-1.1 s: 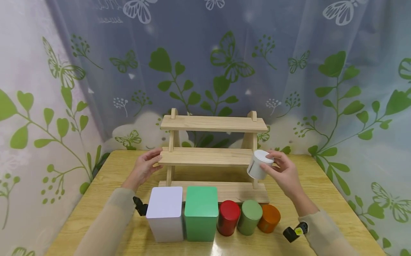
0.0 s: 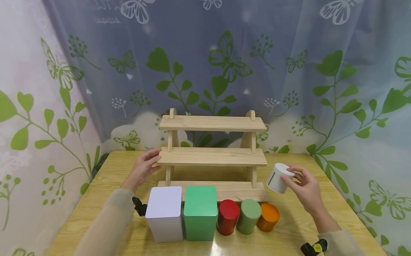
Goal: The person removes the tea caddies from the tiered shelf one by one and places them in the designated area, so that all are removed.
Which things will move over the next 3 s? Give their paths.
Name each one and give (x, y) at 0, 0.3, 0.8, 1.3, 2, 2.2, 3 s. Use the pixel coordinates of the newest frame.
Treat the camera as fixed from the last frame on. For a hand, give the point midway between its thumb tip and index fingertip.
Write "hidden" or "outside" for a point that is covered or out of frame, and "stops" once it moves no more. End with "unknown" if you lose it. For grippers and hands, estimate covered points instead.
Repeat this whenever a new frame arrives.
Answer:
small white cylindrical tea caddy: (280, 178) (284, 183) (293, 192) (293, 204) (290, 214) stops
right hand: (281, 172) (286, 176) (293, 185) (291, 196) (288, 206) (288, 207) (288, 212)

